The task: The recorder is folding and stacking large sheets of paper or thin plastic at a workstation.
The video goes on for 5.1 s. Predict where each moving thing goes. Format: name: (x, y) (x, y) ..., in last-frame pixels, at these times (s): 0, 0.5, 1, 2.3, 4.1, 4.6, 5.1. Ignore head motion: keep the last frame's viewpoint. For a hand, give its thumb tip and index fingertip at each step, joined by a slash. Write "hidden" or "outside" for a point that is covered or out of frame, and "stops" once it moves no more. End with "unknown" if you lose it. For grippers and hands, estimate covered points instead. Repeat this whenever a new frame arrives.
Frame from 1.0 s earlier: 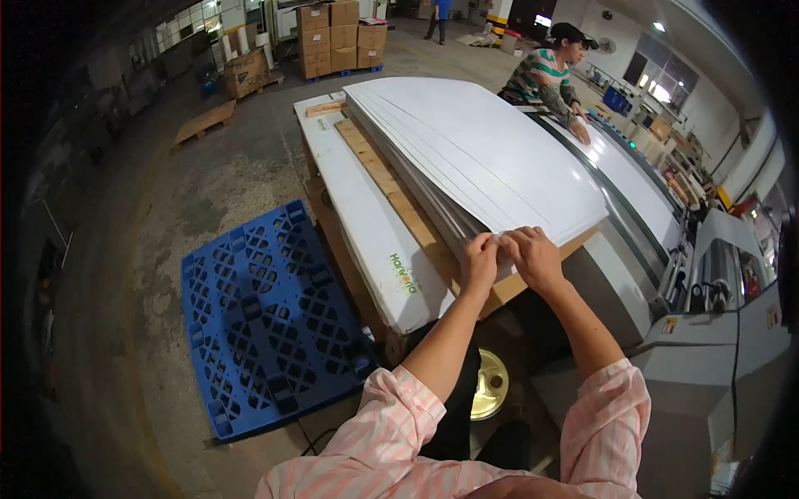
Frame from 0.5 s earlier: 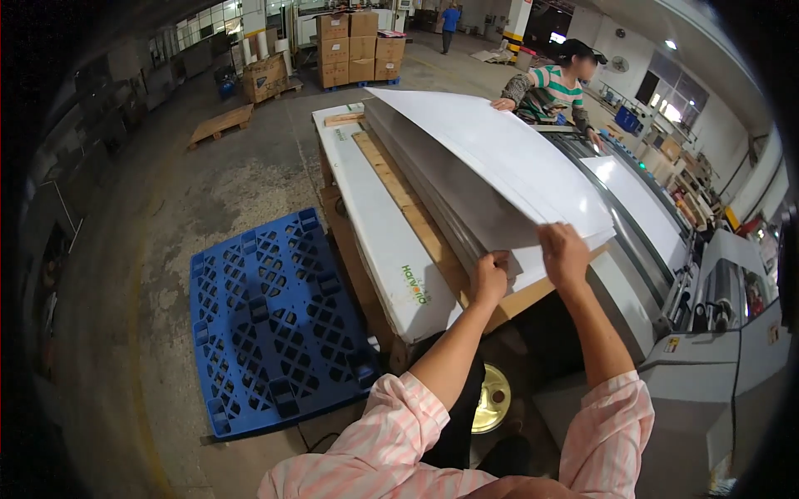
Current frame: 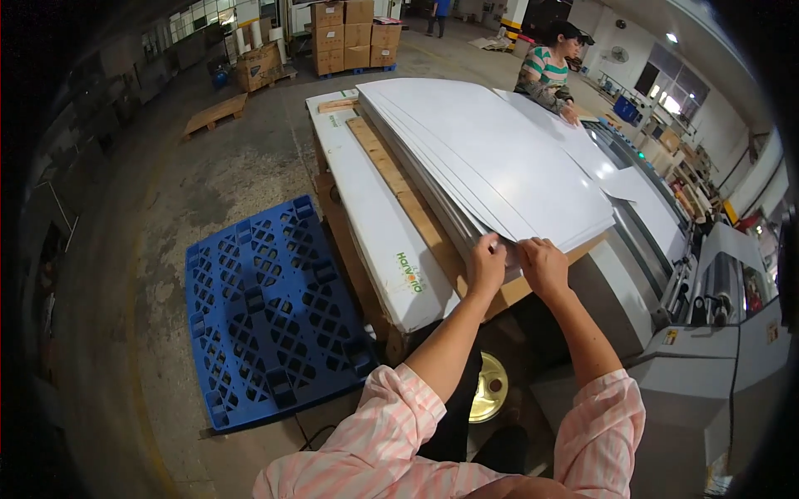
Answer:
left hand: (496, 246)/(490, 231) (499, 234)/(493, 229) (495, 236)/(488, 230) (498, 237)/(500, 242) (503, 244)/(506, 255) (501, 238)/(510, 246) (507, 243)/(513, 250)

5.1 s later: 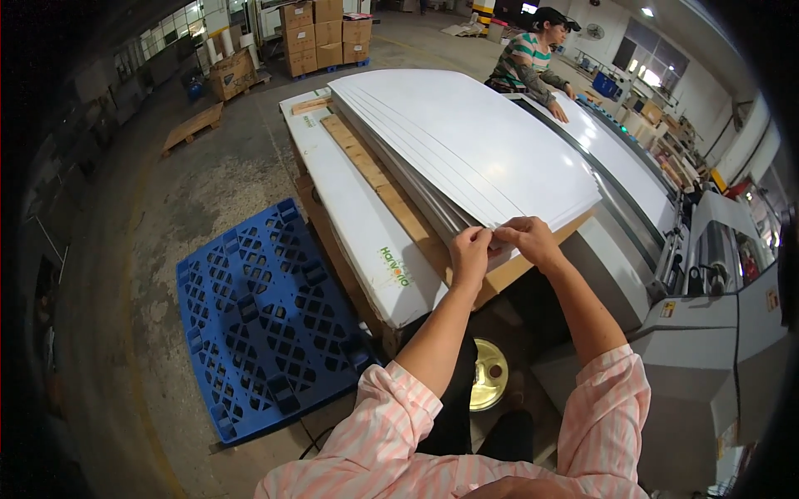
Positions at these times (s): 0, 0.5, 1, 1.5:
bunch of large glossy white sheets: (472, 143) (469, 140) (469, 142) (490, 140)

